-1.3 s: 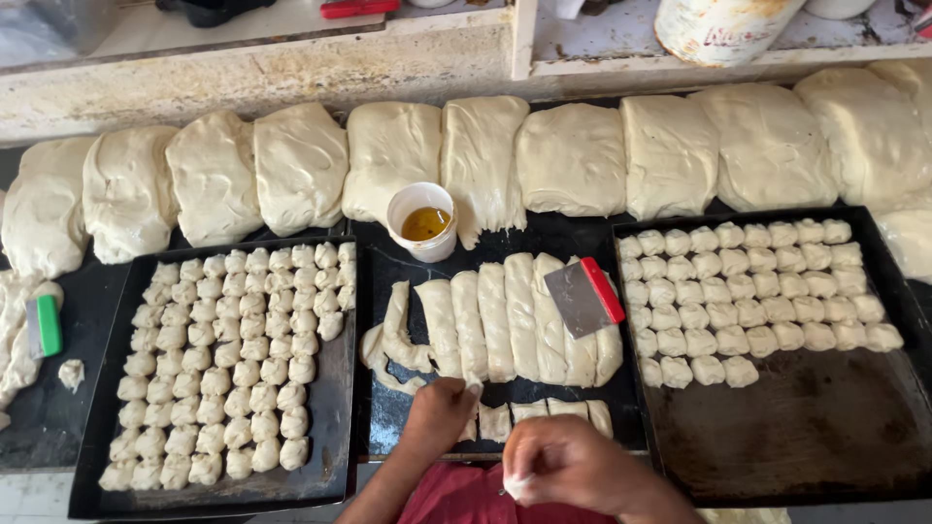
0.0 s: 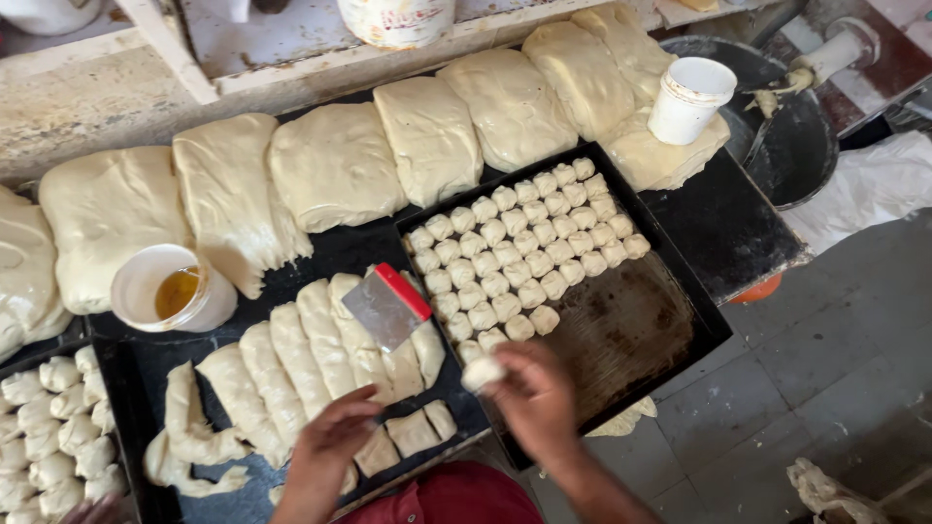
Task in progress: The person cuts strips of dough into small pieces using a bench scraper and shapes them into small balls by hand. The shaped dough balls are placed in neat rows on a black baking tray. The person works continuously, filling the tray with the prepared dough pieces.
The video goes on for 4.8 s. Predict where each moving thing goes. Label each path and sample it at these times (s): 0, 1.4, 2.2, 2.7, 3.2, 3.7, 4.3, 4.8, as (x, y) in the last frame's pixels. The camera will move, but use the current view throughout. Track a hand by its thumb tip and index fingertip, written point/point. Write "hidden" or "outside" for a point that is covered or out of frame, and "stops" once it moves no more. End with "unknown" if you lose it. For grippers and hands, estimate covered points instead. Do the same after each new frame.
small dough piece: (482, 373) (579, 305) stops
small dough piece: hidden (375, 468) (370, 427) (378, 411) (374, 408) (375, 422) (453, 392) (608, 284)
left hand: (367, 435)/(373, 413) (373, 481)/(369, 455) (379, 434)/(376, 407) (379, 414)/(378, 427) (377, 430)/(366, 393) (383, 440)/(370, 406) (426, 422)/(437, 407) (354, 454)/(334, 443)
right hand: (483, 382)/(491, 358) (440, 421)/(437, 409) (395, 424)/(389, 406) (433, 471)/(434, 463) (404, 403)/(403, 363) (382, 431)/(383, 417) (459, 399)/(461, 375) (621, 273)/(622, 279)

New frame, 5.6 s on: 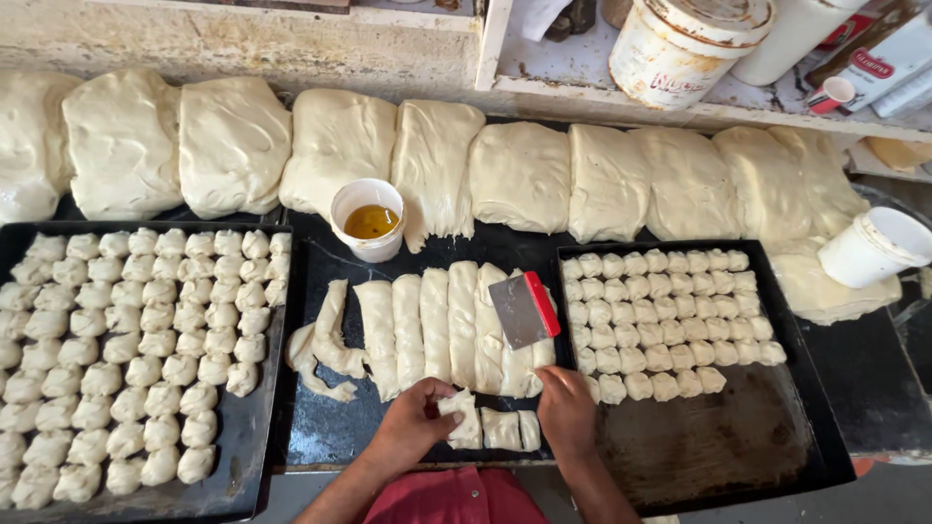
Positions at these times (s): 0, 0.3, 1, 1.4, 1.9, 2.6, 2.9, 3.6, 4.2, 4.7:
small dough piece: (460, 418) (475, 416) (471, 402) (490, 409) (526, 411) (476, 397) (518, 412) (506, 402) (833, 375) (742, 370)
small dough piece: (499, 429) (499, 429) (499, 429) (499, 429) (499, 429) (499, 429) (499, 429) (499, 429) (499, 429) (473, 422)
left hand: (460, 418)/(451, 397) (478, 418)/(468, 401) (470, 413)/(464, 392) (488, 410)/(494, 391) (516, 412)/(525, 394) (481, 406)/(471, 401) (516, 436)/(518, 381) (496, 402)/(504, 383) (438, 403)/(439, 392) (450, 421)/(437, 402)
right hand: (543, 381)/(536, 371) (539, 391)/(540, 379) (546, 435)/(539, 430) (501, 414)/(508, 384) (541, 428)/(552, 407) (524, 492)/(528, 495) (567, 378)/(562, 370) (515, 429)/(522, 405) (832, 383)/(854, 384) (782, 374)/(776, 373)

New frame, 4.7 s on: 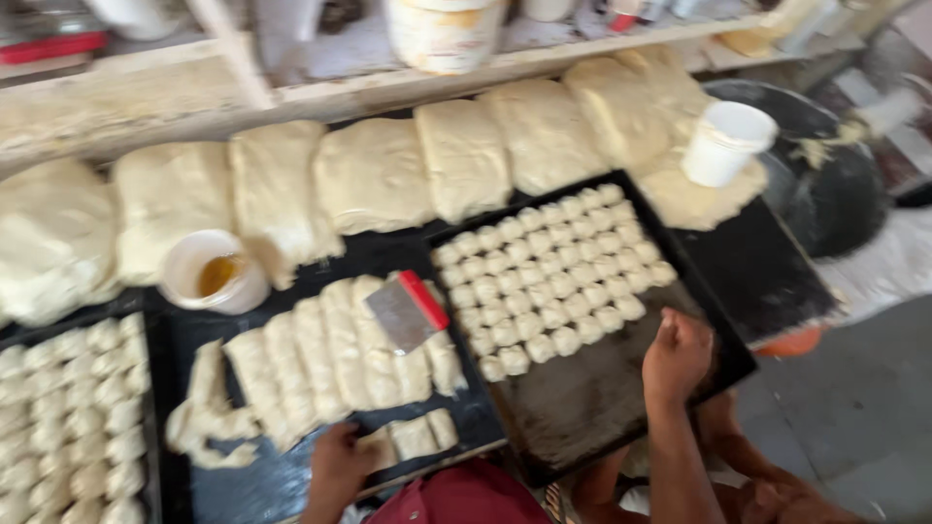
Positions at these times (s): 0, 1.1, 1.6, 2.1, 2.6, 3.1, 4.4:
small dough piece: (377, 448) (377, 442) (377, 435) (399, 450) (401, 432) (393, 431) hidden
left hand: (372, 449)/(358, 432) (384, 437)/(383, 417) (396, 441)/(387, 424) (388, 453)/(395, 437) (397, 449)/(381, 392) (391, 429)/(403, 413) (353, 433)/(358, 429)
right hand: (665, 315)/(664, 313) (393, 475)/(385, 446) (418, 429)/(399, 420) (402, 465)/(412, 457) (428, 414)/(429, 406) (407, 451)/(393, 434) (586, 318)/(587, 319)

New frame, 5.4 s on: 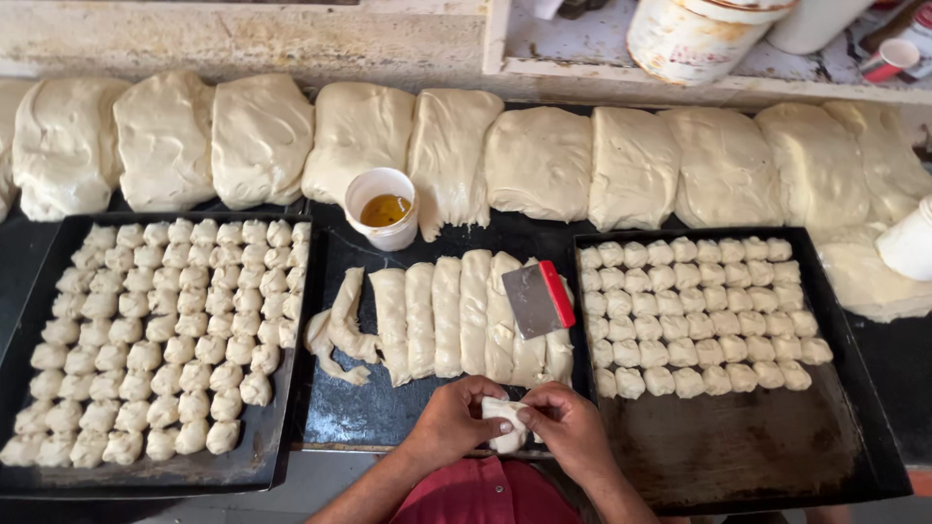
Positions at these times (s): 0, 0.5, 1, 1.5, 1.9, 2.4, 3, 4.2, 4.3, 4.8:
small dough piece: (504, 422) (526, 410) (515, 413) (515, 385) (515, 403) (526, 411) (906, 379) (820, 380) stops
small dough piece: (549, 419) (549, 419) (549, 419) (549, 419) (549, 419) (549, 419) (549, 419) (473, 396) (482, 392) (477, 412)
left hand: (506, 424)/(502, 401) (517, 416)/(526, 397) (493, 431)/(505, 395) (509, 407)/(513, 359) (511, 412)/(508, 382) (506, 413)/(521, 397) (453, 397)/(459, 389) (471, 410)/(475, 383) (464, 414)/(476, 385) (479, 418)/(475, 387)
right hand: (520, 410)/(524, 404) (525, 410)/(534, 391) (508, 418)/(512, 407) (582, 405)/(577, 389) (530, 401)/(535, 393) (527, 420)/(536, 393) (928, 376)/outside (542, 398)/(548, 377) (547, 394)/(552, 372) (550, 436)/(544, 431)

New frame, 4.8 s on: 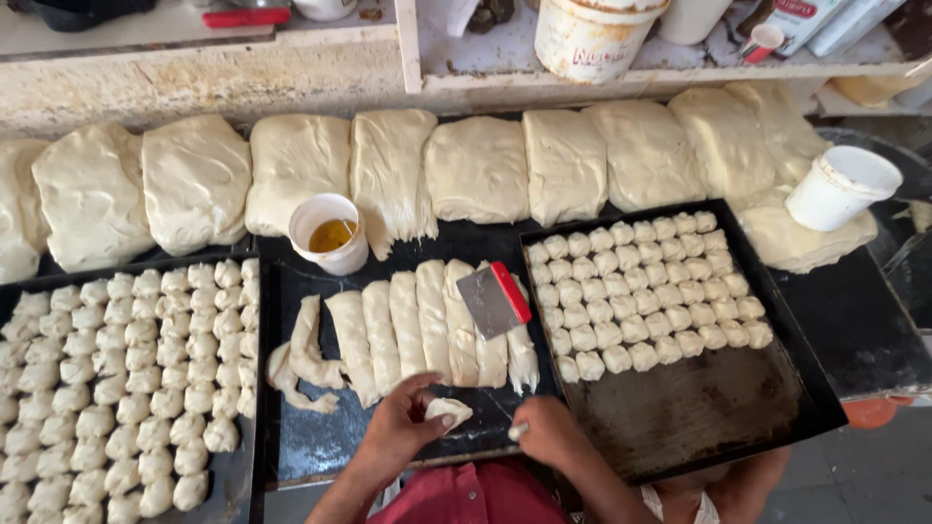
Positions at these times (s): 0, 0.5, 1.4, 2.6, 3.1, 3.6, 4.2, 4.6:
small dough piece: (447, 413) (452, 405) (474, 417) (444, 389) (443, 392) (475, 399) (616, 390) (593, 393)
left hand: (449, 419)/(443, 389) (443, 401)/(437, 388) (475, 420)/(478, 384) (449, 385)/(444, 385) (435, 412)/(433, 363) (465, 396)/(472, 368) (410, 389)/(421, 377) (362, 408)/(370, 399)
right hand: (525, 428)/(519, 424) (470, 411)/(474, 395) (479, 404)/(483, 390) (500, 486)/(522, 475) (449, 385)/(458, 379) (482, 421)/(481, 408) (627, 403)/(638, 392) (651, 373)/(645, 365)

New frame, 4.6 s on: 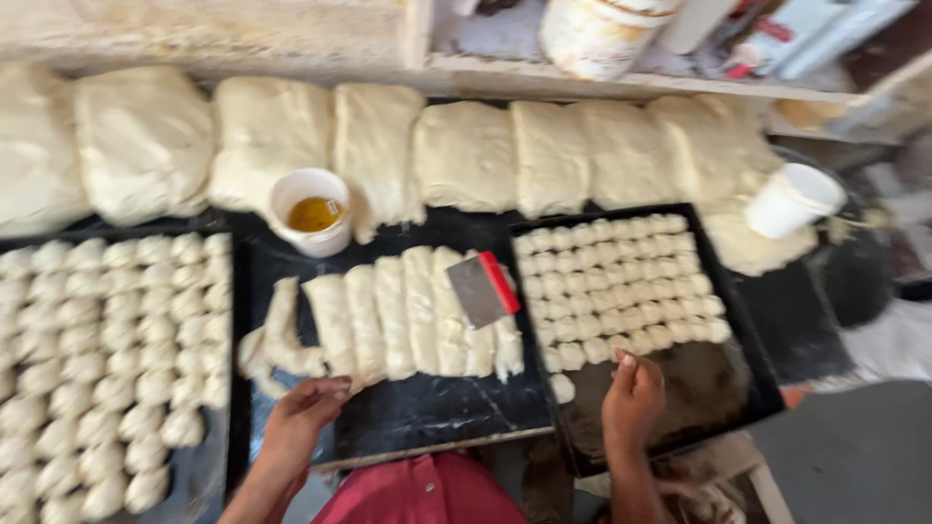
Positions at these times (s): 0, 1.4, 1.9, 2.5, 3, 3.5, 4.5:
long dough strip: (331, 326) (451, 413) (460, 395) (404, 414) (394, 413) (388, 417) (374, 415)
left hand: (340, 398)/(347, 388) (321, 449)/(340, 433) (413, 428)/(397, 416) (333, 435)/(314, 436) (299, 433)/(288, 427) (210, 469)/(206, 451) (214, 395)/(210, 389)
right hand: (627, 362)/(620, 355) (593, 411)/(593, 381) (532, 419)/(523, 392) (422, 442)/(409, 414) (346, 470)/(326, 440) (290, 486)/(276, 454) (475, 272)/(499, 270)

